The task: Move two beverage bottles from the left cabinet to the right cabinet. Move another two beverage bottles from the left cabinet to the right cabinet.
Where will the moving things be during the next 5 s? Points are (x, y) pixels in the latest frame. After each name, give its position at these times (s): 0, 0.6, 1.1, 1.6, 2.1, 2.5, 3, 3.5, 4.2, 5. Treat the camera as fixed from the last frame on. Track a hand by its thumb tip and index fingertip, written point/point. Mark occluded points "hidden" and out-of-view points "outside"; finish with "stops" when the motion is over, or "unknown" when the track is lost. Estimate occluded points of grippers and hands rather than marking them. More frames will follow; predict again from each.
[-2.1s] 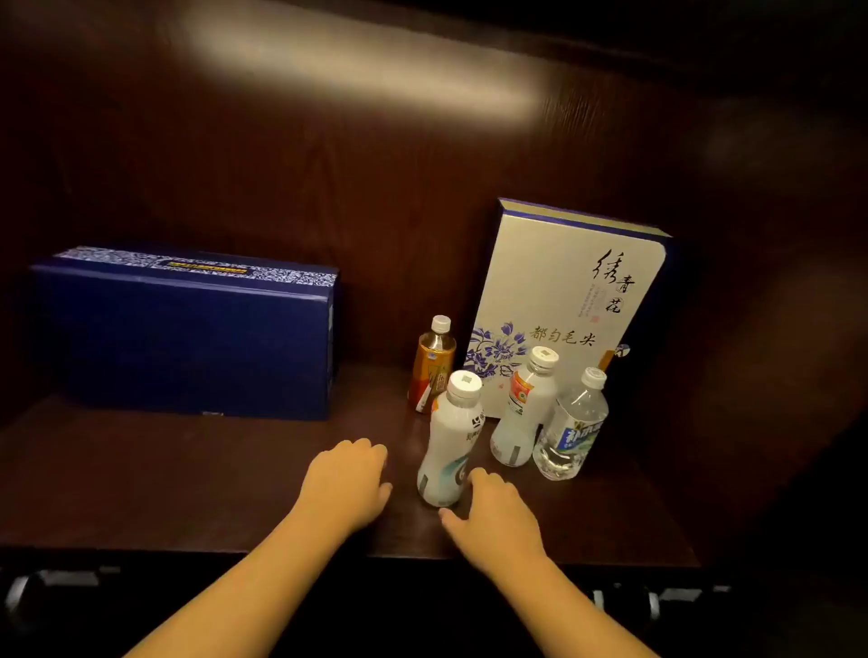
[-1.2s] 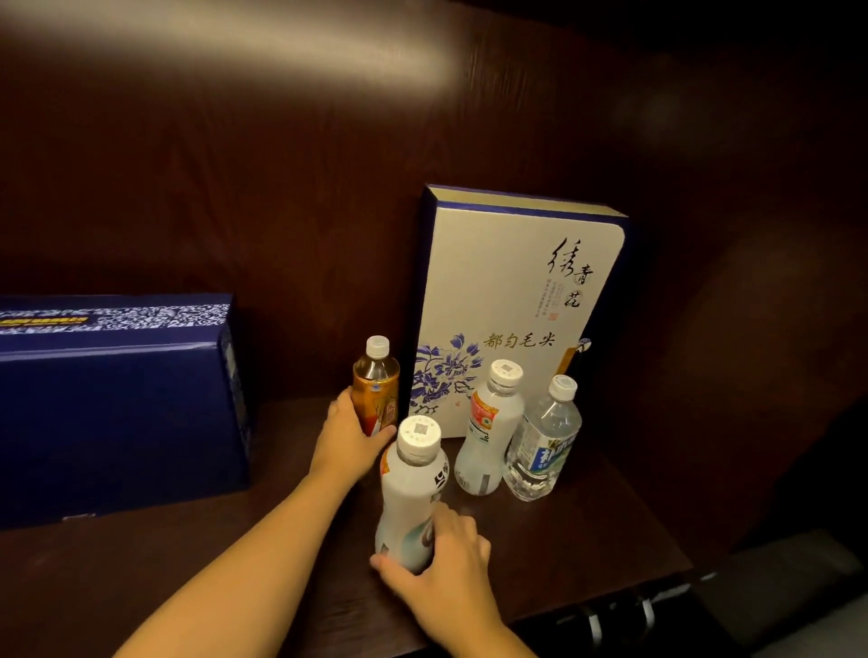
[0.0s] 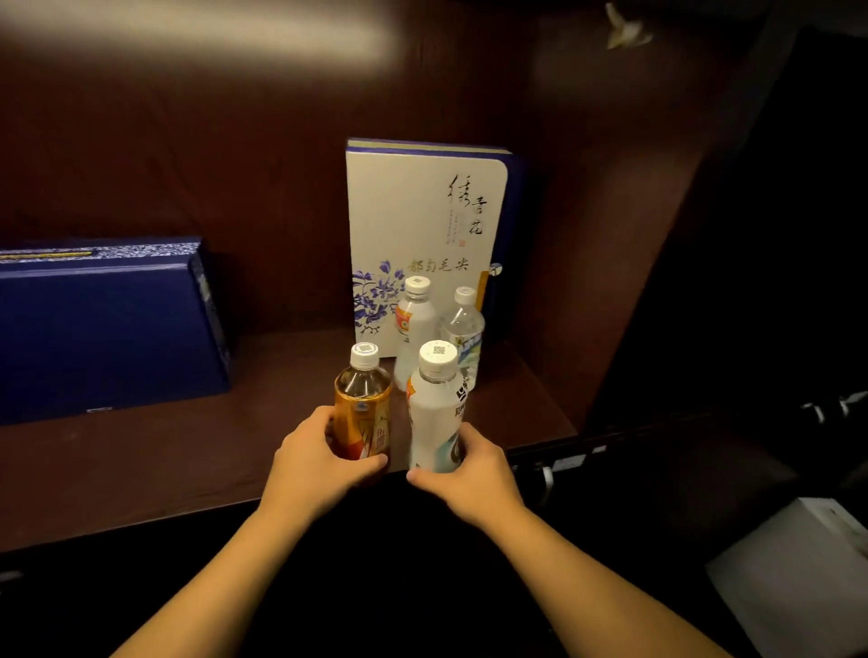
amber tea bottle: (362, 407) (709, 519) (764, 408) (696, 352) (639, 345) stops
white drink bottle: (435, 410) (791, 495) outside (775, 338) (697, 327) (684, 333) stops
left hand: (389, 459)/(355, 423) (720, 577)/(666, 511) (780, 460)/(722, 409) (703, 392)/(658, 354) (653, 375)/(604, 356) (652, 373)/(600, 358) (656, 381)/(605, 363) (674, 416)/(646, 410) (484, 439)/(462, 437) (437, 373)/(391, 346)
right hand: (411, 476)/(436, 439) (742, 570)/(747, 521) (813, 465)/(833, 440) (743, 387)/(752, 367) (684, 376)/(682, 355) (672, 379)/(670, 353) (674, 380)/(666, 353) (680, 394)/(688, 362) (568, 424)/(580, 430) (444, 373)/(471, 337)

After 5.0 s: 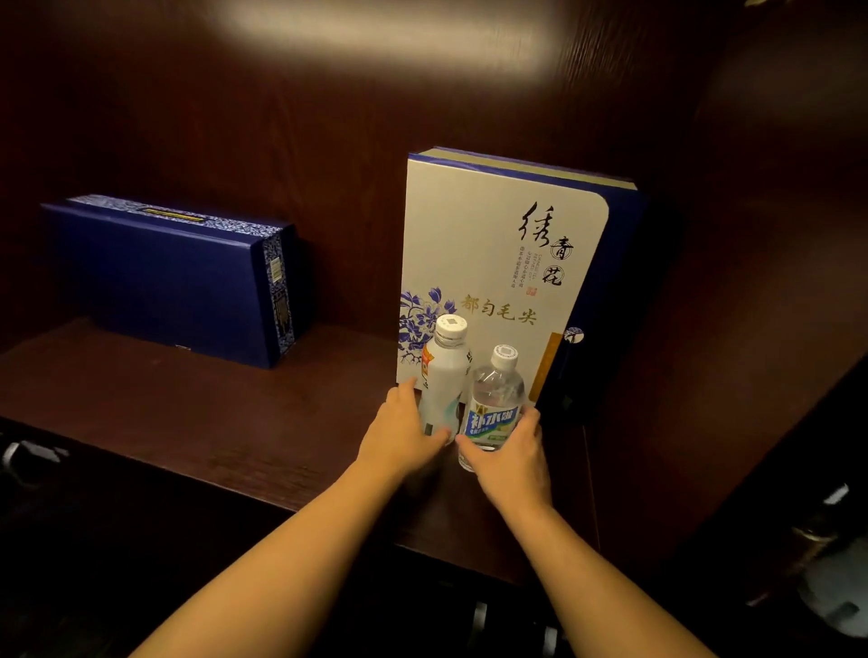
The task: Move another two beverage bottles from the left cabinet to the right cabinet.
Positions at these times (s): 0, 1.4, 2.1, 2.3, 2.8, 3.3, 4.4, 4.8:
white drink bottle: (442, 377) (398, 584) outside outside outside outside outside outside
clear water bottle: (492, 408) (534, 650) outside outside outside outside outside outside
left hand: (451, 434)/(418, 382) (435, 656)/(392, 561) outside outside outside outside outside outside
right hand: (456, 438)/(512, 407) outside/(542, 620) outside outside outside outside outside outside

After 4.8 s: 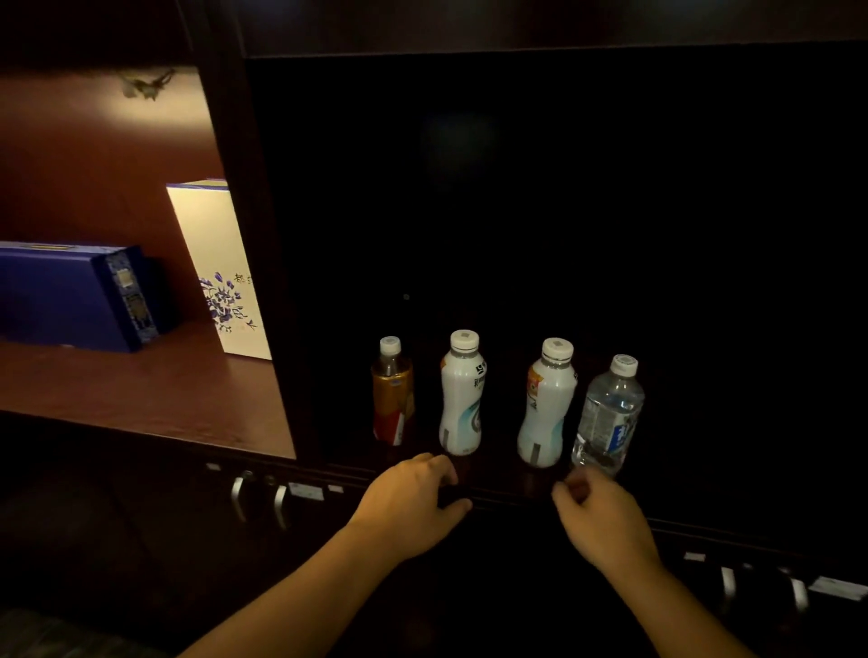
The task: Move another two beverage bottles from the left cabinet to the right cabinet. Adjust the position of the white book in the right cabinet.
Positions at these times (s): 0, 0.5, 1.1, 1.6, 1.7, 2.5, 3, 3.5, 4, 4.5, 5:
white book-shaped box with blue flowers: (224, 271) (224, 271) (224, 271) (224, 271) (224, 271) (267, 261) (258, 265) (233, 279) (219, 292) (218, 298) (228, 301)
left hand: (472, 496)/(460, 473) (192, 514)/(183, 500) (88, 445)/(88, 420) (170, 365)/(152, 330) (186, 351)/(164, 311) (244, 340)/(227, 313) (230, 348)/(212, 324) (198, 370)/(174, 343) (177, 388)/(151, 357) (164, 396)/(140, 360) (157, 404)/(147, 365)
right hand: (555, 485)/(560, 491) (284, 489)/(295, 494) (170, 424)/(197, 408) (267, 351)/(312, 332) (274, 342)/(324, 322) (285, 341)/(344, 339) (271, 348)/(334, 346) (244, 368)/(317, 364) (227, 389)/(300, 381) (218, 398)/(289, 389) (223, 403)/(287, 391)

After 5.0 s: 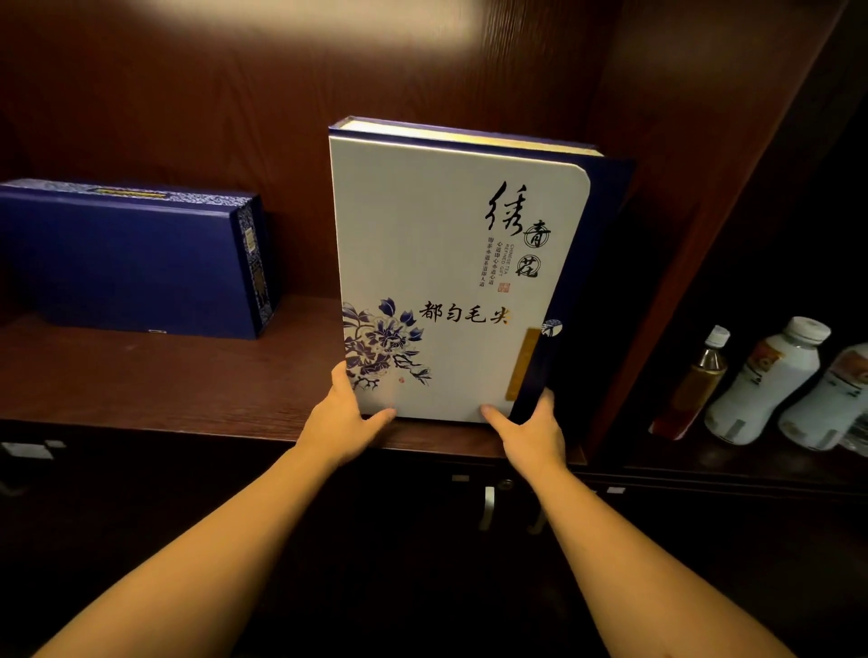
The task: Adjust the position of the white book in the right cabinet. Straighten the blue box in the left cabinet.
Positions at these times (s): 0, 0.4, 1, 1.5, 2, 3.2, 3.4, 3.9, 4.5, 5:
dark blue gift box: (136, 261) (136, 261) (136, 261) (136, 261) (130, 258) (111, 275) (102, 282) (124, 306) (133, 310) (134, 306)
left hand: (395, 411)/(350, 361) (373, 441)/(344, 400) (181, 449)/(158, 428) (87, 300)/(67, 253) (122, 258)/(97, 186) (170, 212)/(111, 193) (174, 235)/(138, 186) (95, 270)/(167, 212) (73, 269)/(99, 207) (65, 269)/(119, 206)
right hand: (483, 406)/(539, 385) (498, 410)/(545, 385) (301, 394)/(316, 396) (150, 271)/(170, 254) (172, 237)/(215, 183) outside/(127, 235) outside/(41, 261) (133, 251)/(177, 185) (147, 261)/(214, 208) (121, 267)/(221, 216)

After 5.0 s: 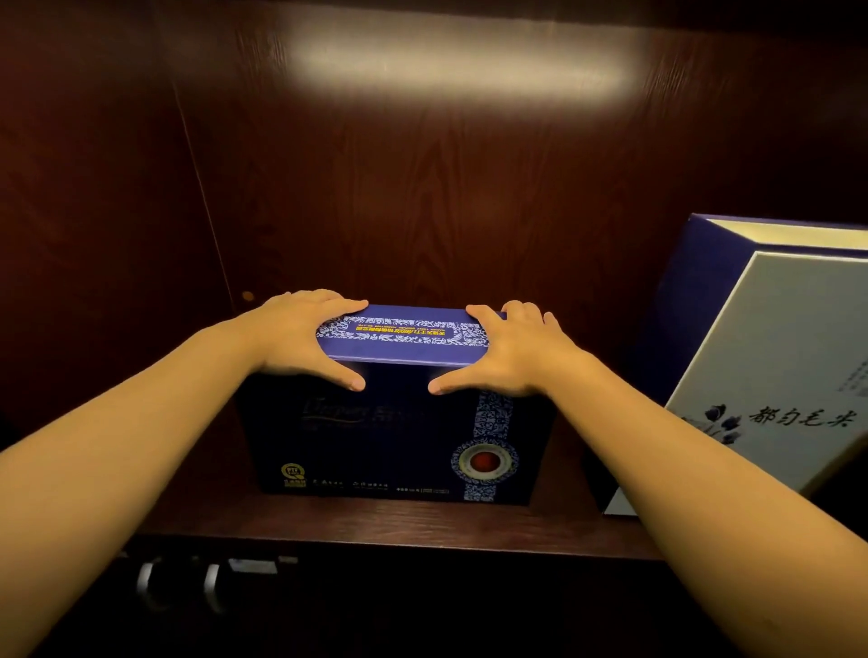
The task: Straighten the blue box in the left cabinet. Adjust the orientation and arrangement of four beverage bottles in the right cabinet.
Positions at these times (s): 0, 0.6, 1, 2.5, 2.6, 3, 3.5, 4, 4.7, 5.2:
dark blue gift box: (396, 411) (392, 413) (391, 416) hidden hidden hidden hidden hidden outside outside
left hand: (363, 385)/(367, 300) (360, 383)/(363, 305) (364, 387)/(359, 327) outside outside outside outside outside outside outside
right hand: (432, 383)/(471, 306) (432, 382)/(470, 305) (431, 391)/(459, 326) outside outside outside outside outside outside outside

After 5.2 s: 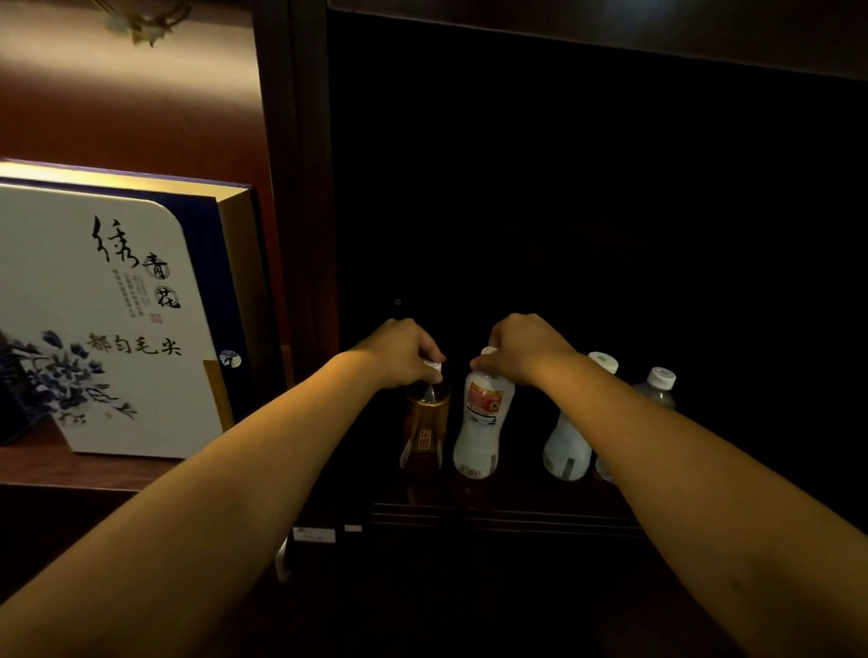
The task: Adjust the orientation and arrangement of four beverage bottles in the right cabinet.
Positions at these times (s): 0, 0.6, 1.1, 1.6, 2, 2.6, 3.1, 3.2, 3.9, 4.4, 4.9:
amber tea bottle: (426, 422) (427, 423) (427, 424) (427, 424) (428, 424) (470, 457) stops
white drink bottle: (483, 417) (477, 420) (480, 418) (477, 417) (477, 418) (523, 436) stops
white drink bottle: (574, 430) (574, 430) (574, 430) (574, 430) (574, 430) (574, 430) (594, 420) (594, 421) (562, 413) (555, 421) (539, 419)
clear water bottle: (647, 402) (647, 402) (647, 402) (647, 402) (647, 402) (647, 402) (656, 429) (654, 430) (641, 436) (641, 437) (635, 434)
left hand: (438, 373)/(442, 355) (439, 375)/(443, 357) (439, 376)/(443, 357) (439, 376)/(442, 356) (438, 377)/(442, 356) (551, 322)/(545, 294) (595, 376)/(622, 354) (595, 375)/(621, 355) (585, 372)/(547, 359) (581, 378)/(562, 355) (559, 375)/(551, 353)
right hand: (471, 360)/(492, 349) (482, 380)/(468, 345) (478, 370)/(482, 347) (490, 374)/(467, 350) (488, 374)/(460, 351) (581, 327)/(569, 313) (651, 380)/(643, 366) (651, 386)/(641, 365) (630, 387)/(625, 378) (622, 387)/(623, 379) (624, 382)/(614, 372)

